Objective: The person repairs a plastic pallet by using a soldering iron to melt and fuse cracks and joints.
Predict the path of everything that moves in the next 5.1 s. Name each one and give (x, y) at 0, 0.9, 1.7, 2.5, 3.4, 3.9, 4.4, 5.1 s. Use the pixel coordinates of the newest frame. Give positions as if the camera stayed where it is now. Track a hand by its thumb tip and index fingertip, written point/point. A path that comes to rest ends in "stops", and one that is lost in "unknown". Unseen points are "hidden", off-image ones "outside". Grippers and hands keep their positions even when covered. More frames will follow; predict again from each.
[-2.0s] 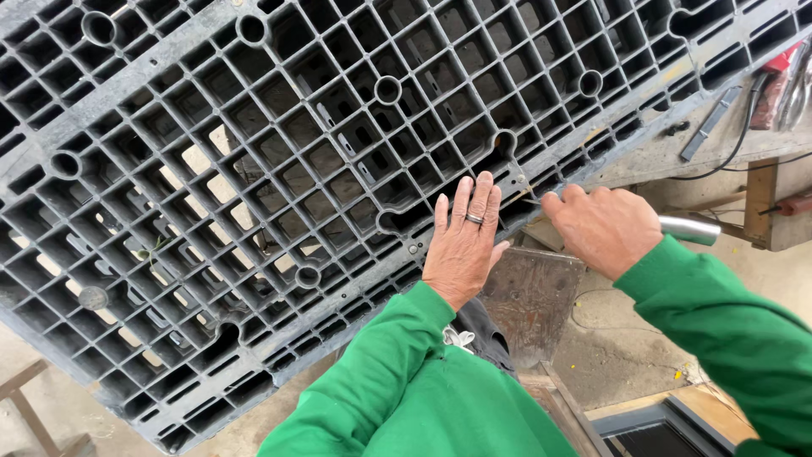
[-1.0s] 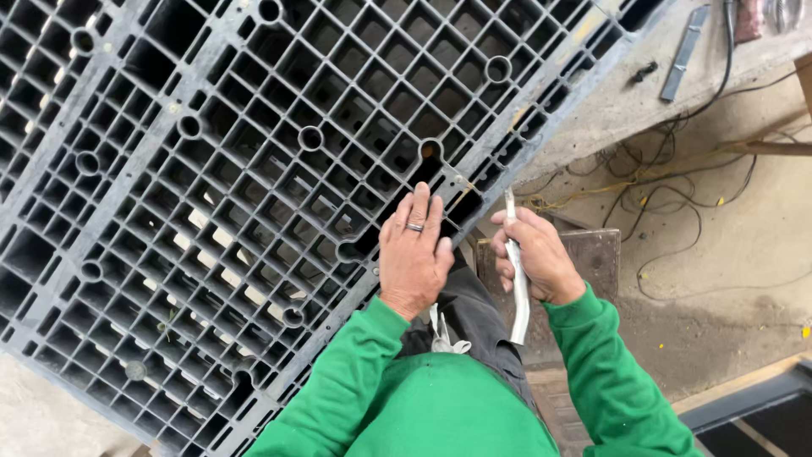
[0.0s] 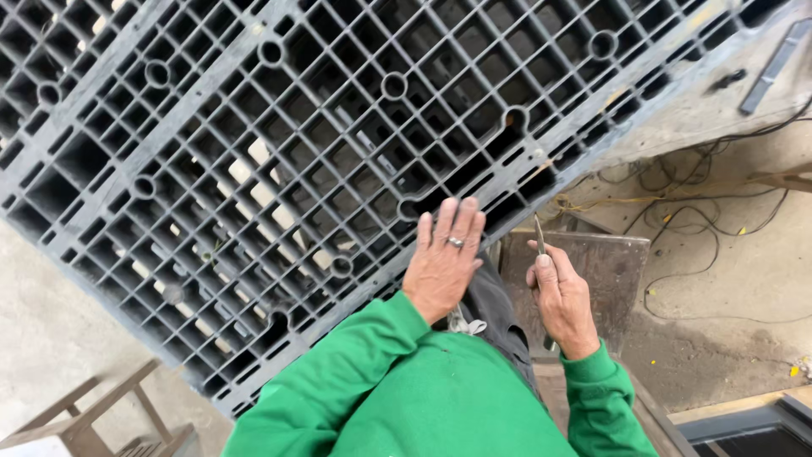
knife with bent silver metal handle: (546, 277) (560, 276) (561, 265) (535, 304) (601, 276) (560, 266) (547, 274) (552, 258)
left hand: (481, 264)/(480, 209) (469, 279)/(448, 220) (471, 279)/(452, 218) (465, 280)/(447, 216) (446, 229)/(454, 195) (456, 222)/(468, 187) (442, 229)/(457, 187) (429, 230)/(418, 198)
right hand: (541, 259)/(531, 243) (536, 260)/(540, 255) (531, 248)/(533, 245) (510, 285)/(509, 270) (559, 269)/(556, 261) (541, 252)/(541, 247) (527, 256)/(526, 242) (516, 245)/(518, 235)

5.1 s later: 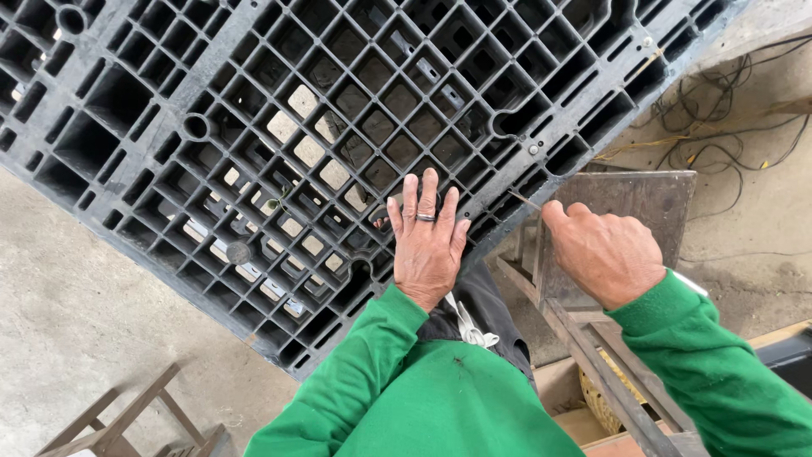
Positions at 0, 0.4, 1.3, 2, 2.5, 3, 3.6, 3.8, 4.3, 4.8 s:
knife with bent silver metal handle: (606, 244) (609, 237) (645, 208) (586, 247) (553, 294) (581, 251) (572, 263) (572, 279) (574, 269) (566, 296)
right hand: (565, 231)/(566, 221) (557, 219)/(559, 211) (590, 195)/(584, 172) (556, 233)/(558, 229) (536, 277)/(530, 257) (554, 237)/(547, 216) (547, 249)/(546, 236) (539, 275)/(545, 269) (547, 257)/(546, 245) (538, 280)/(542, 274)

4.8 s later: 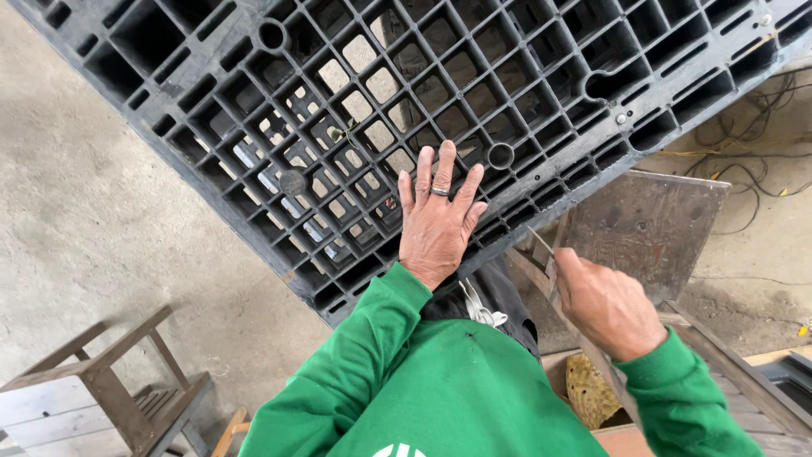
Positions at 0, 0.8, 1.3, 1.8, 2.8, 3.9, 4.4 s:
knife with bent silver metal handle: (587, 289) (535, 323) (579, 313) (630, 253) (549, 264) (518, 270) (510, 309)
left hand: (484, 207)/(478, 170) (489, 219)/(493, 185) (559, 229)/(579, 167) (547, 252)/(557, 206) (457, 173)/(453, 133) (449, 172)/(450, 135) (450, 169)/(451, 132)
right hand: (560, 271)/(565, 266) (512, 307)/(508, 294) (607, 272)/(593, 255) (629, 234)/(615, 222) (518, 248)/(522, 242) (493, 257)/(493, 236) (484, 302)/(479, 288)

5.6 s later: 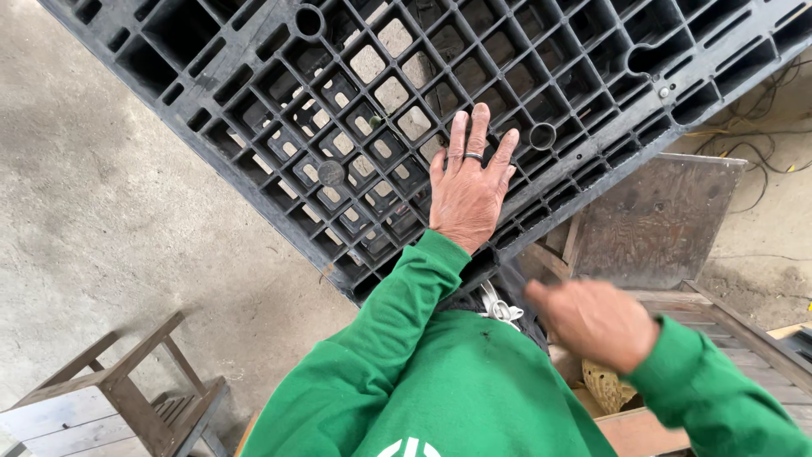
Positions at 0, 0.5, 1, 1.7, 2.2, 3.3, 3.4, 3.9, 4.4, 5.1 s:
knife with bent silver metal handle: (577, 317) (540, 307) (520, 310) (541, 189) (579, 217) (564, 194) (544, 208) (558, 211) (535, 229) (561, 181)
left hand: (510, 170)/(513, 134) (509, 169)/(513, 132) (521, 170)/(518, 131) (530, 239)/(519, 185) (529, 265)/(533, 230) (419, 275)/(396, 242) (420, 272)/(394, 237) (469, 236)/(464, 187) (482, 250)/(473, 197) (597, 214)/(620, 159)
right hand: (547, 303)/(548, 298) (533, 295)/(526, 273) (522, 319)/(511, 302) (551, 210)/(533, 205) (582, 224)/(551, 222) (483, 238)/(460, 217) (474, 253)/(449, 232) (543, 200)/(527, 173) (560, 227)/(543, 204) (605, 182)/(594, 150)

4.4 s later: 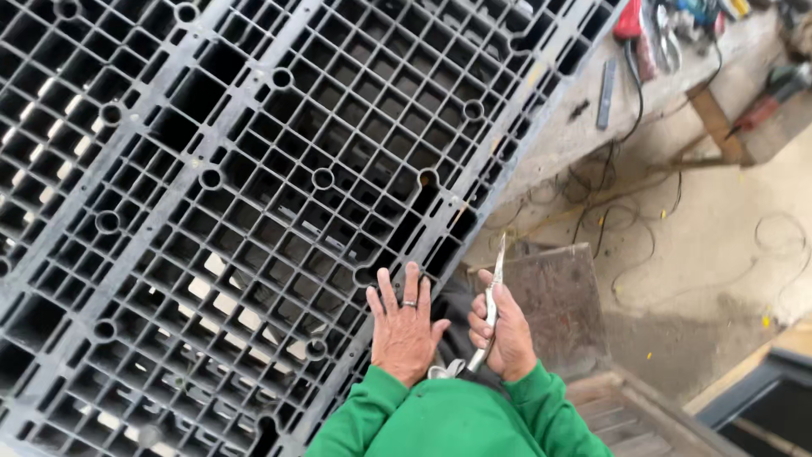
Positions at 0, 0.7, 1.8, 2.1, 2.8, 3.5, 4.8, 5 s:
knife with bent silver metal handle: (492, 305) (509, 246) outside (586, 4) stops
soldering iron with green and black handle: hidden outside outside outside (613, 116) (523, 183) (567, 111) (564, 111)
left hand: (447, 327)/(424, 283) (517, 262)/(513, 220) outside outside (674, 76)/(666, 71) (532, 232)/(512, 213) (433, 179)/(415, 162) (433, 179)/(417, 162)
right hand: (499, 285)/(481, 273) (516, 241)/(500, 222) outside outside (641, 126)/(644, 108) (534, 221)/(522, 195) (656, 84)/(548, 95) (639, 78)/(544, 98)

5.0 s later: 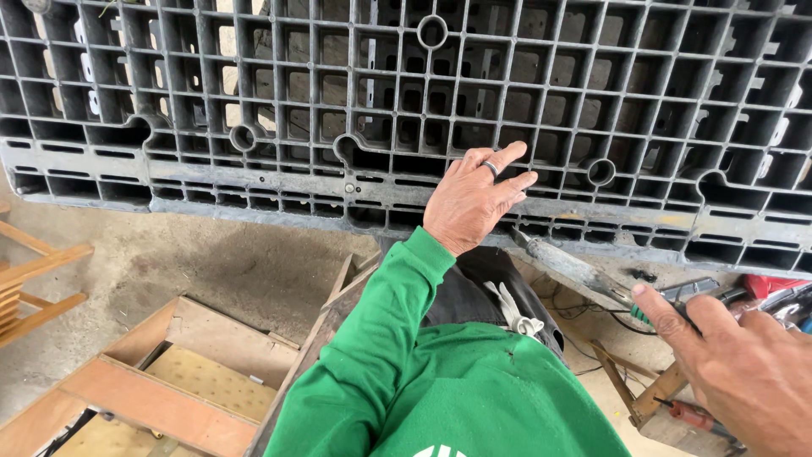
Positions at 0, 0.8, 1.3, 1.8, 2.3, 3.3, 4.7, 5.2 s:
soldering iron with green and black handle: (622, 296) (600, 349) (607, 329) (578, 345) (593, 334) (640, 326) (662, 332) (679, 300)
left hand: (518, 202)/(533, 178) (513, 192)/(526, 168) (514, 192)/(526, 168) (514, 192)/(524, 168) (515, 191)/(526, 168) (519, 191)/(530, 167) (544, 259)/(564, 201) (542, 260)/(564, 202)
right hand: (694, 381)/(647, 292) (626, 402)/(631, 344) (630, 381)/(632, 324) (604, 385)/(578, 379) (616, 363)/(601, 370) (662, 389)/(667, 323) (693, 386)/(681, 331) (748, 406)/(709, 308)

